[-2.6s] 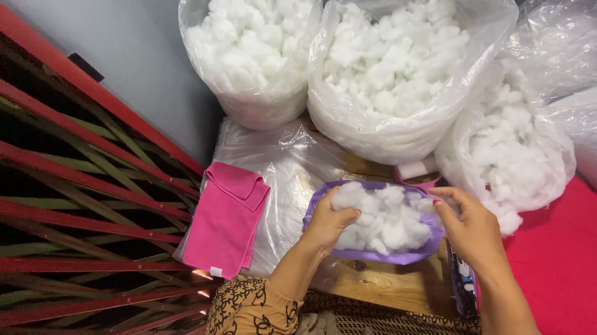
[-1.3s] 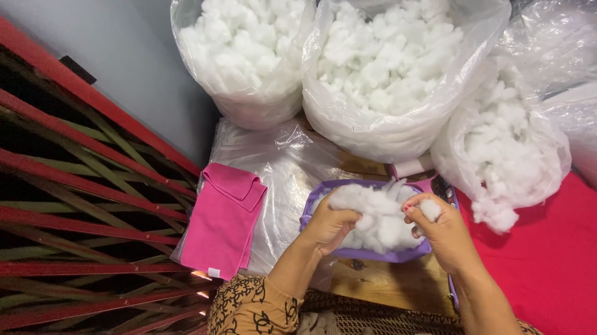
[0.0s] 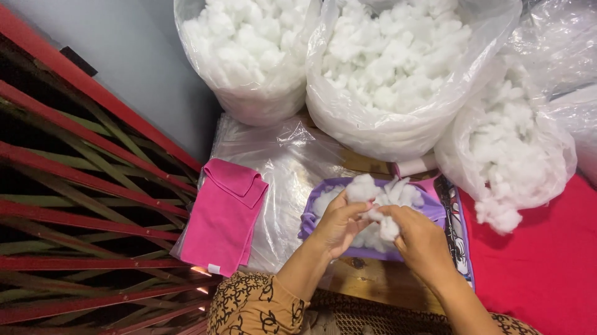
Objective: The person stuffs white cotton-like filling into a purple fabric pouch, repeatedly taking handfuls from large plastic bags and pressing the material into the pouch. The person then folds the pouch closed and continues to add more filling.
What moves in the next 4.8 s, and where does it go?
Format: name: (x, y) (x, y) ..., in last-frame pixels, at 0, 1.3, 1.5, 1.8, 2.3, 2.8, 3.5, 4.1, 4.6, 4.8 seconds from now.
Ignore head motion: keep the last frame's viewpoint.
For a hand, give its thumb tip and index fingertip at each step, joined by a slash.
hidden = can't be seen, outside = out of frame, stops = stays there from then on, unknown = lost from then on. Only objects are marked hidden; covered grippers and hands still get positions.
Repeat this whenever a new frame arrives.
handful of white stuffing: (368, 197) (441, 212) (441, 213) (441, 215) (456, 205) (402, 215) (441, 213) (384, 218) (423, 199) hidden
left hand: (372, 206)/(369, 192) (359, 193)/(358, 193) (365, 208)/(361, 194) (382, 216)/(383, 192) (328, 199)/(333, 189) (339, 214)/(337, 204) (364, 211)/(361, 200) (338, 201)/(349, 194) (371, 233)/(374, 208) (377, 258)/(367, 229)
right hand: (403, 242)/(379, 213) (420, 213)/(413, 207) (420, 217)/(413, 207) (421, 218)/(413, 211) (434, 199)/(430, 190) (415, 228)/(389, 200) (417, 214)/(410, 200) (397, 218)/(376, 199) (435, 204)/(413, 181) (408, 224)/(389, 213)

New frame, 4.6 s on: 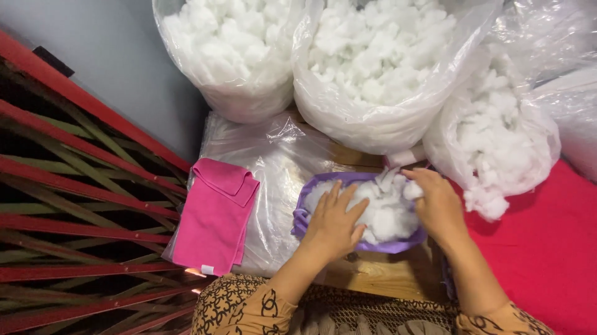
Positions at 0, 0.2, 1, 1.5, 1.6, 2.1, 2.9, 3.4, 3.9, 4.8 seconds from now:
handful of white stuffing: hidden hidden hidden hidden hidden hidden hidden (368, 76) (396, 18) (380, 200)
left hand: (363, 226)/(365, 201) (369, 251)/(359, 223) (374, 218)/(378, 211) (337, 204)/(344, 192) (346, 214)/(345, 196) (353, 227)/(346, 196) (377, 98)/(373, 59) (340, 84)/(350, 82) (376, 32)/(368, 49) (359, 206)/(365, 207)
right hand: (424, 195)/(403, 173) (400, 215)/(380, 206) (379, 239)/(384, 179) (389, 210)/(385, 181) (372, 222)/(367, 200) (361, 233)/(359, 203) (391, 102)/(397, 66) (379, 85)/(383, 82) (420, 21)/(419, 19) (393, 211)/(387, 202)

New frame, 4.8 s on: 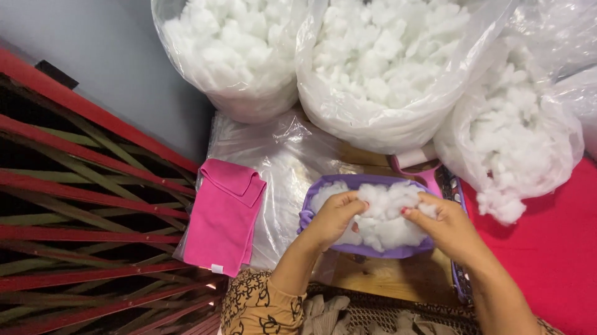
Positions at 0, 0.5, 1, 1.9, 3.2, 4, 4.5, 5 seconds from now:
handful of white stuffing: (387, 202) (376, 212) hidden hidden hidden hidden hidden hidden
left hand: (365, 208)/(372, 209) (359, 215)/(364, 213) (368, 224)/(370, 201) (362, 196)/(370, 192) (372, 245)/(365, 207) (324, 213)/(335, 213) (364, 221)/(363, 199) (372, 228)/(373, 204)
right hand: (401, 213)/(395, 204) (374, 232)/(376, 194) (385, 224)/(373, 210) (401, 209)/(397, 189) (399, 236)/(392, 224) (376, 234)/(358, 220) (383, 228)/(374, 211) (400, 253)/(372, 225)

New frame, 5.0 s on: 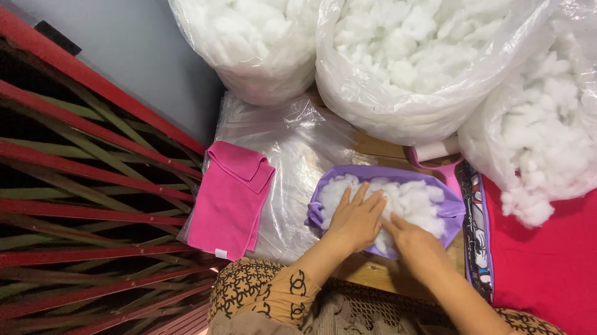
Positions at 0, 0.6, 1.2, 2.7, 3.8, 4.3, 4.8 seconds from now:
left hand: (383, 222)/(386, 197) (396, 231)/(393, 196) (395, 200)/(397, 197) (384, 222)/(383, 192) (379, 212)/(381, 182) (398, 127)/(405, 89) (364, 61)/(369, 57)
right hand: (411, 249)/(382, 219) (418, 227)/(400, 200) (416, 209)/(411, 197) (384, 213)/(390, 187) (379, 211)/(383, 183) (422, 146)/(436, 104) (395, 71)/(393, 47)

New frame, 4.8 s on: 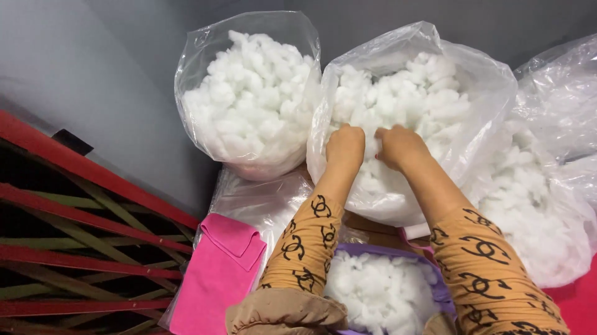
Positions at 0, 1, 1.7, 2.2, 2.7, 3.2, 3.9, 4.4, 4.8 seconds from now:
purple fabric pouch: (384, 292) (384, 292) (384, 292) (384, 292) (384, 292) (384, 292) (377, 298) (385, 298) (379, 305)
handful of white stuffing: (371, 141) (391, 275) (390, 285) (375, 283) hidden hidden hidden hidden hidden
left hand: (350, 147)/(354, 144) (372, 272)/(368, 260) (346, 277)/(346, 272) (343, 285)/(341, 284) (328, 283)/(335, 283) (362, 324)/(359, 284) (334, 276)/(341, 251) (305, 283)/(313, 269) (362, 283)/(363, 263)
right hand: (378, 156)/(376, 135) (403, 299)/(392, 270) (436, 305)/(425, 290) (411, 316)/(404, 289) (377, 313)/(369, 305) (370, 302)/(372, 273) (365, 310)/(358, 280) (346, 314)/(343, 300) (375, 286)/(372, 264)

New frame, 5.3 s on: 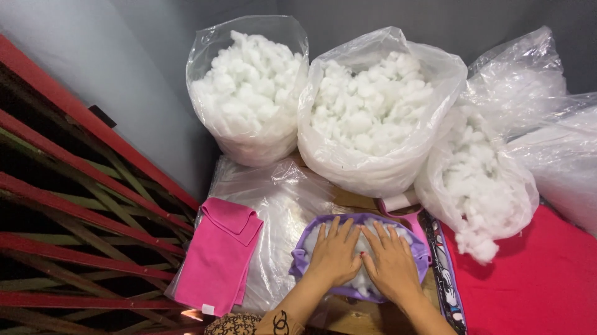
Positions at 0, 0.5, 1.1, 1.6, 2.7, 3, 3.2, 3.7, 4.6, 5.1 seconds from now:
handful of white stuffing: hidden hidden (376, 118) (374, 154) (419, 85) (367, 200) (361, 238) (372, 245) (355, 240) (366, 235)
left hand: (359, 256)/(359, 226) (367, 152)/(362, 125) (362, 126)/(360, 123) (385, 146)/(357, 111) (365, 87)/(348, 82) (360, 181)/(364, 169) (360, 235)/(356, 216) (367, 254)/(370, 231) (347, 238)/(342, 233) (345, 235)/(343, 224)
right hand: (364, 254)/(362, 227) (395, 153)/(393, 122) (388, 117)/(385, 110) (385, 154)/(388, 135) (454, 76)/(466, 63) (374, 226)/(370, 207) (373, 257)/(371, 245) (391, 234)/(391, 225) (369, 249)/(365, 221) (403, 237)/(392, 218)

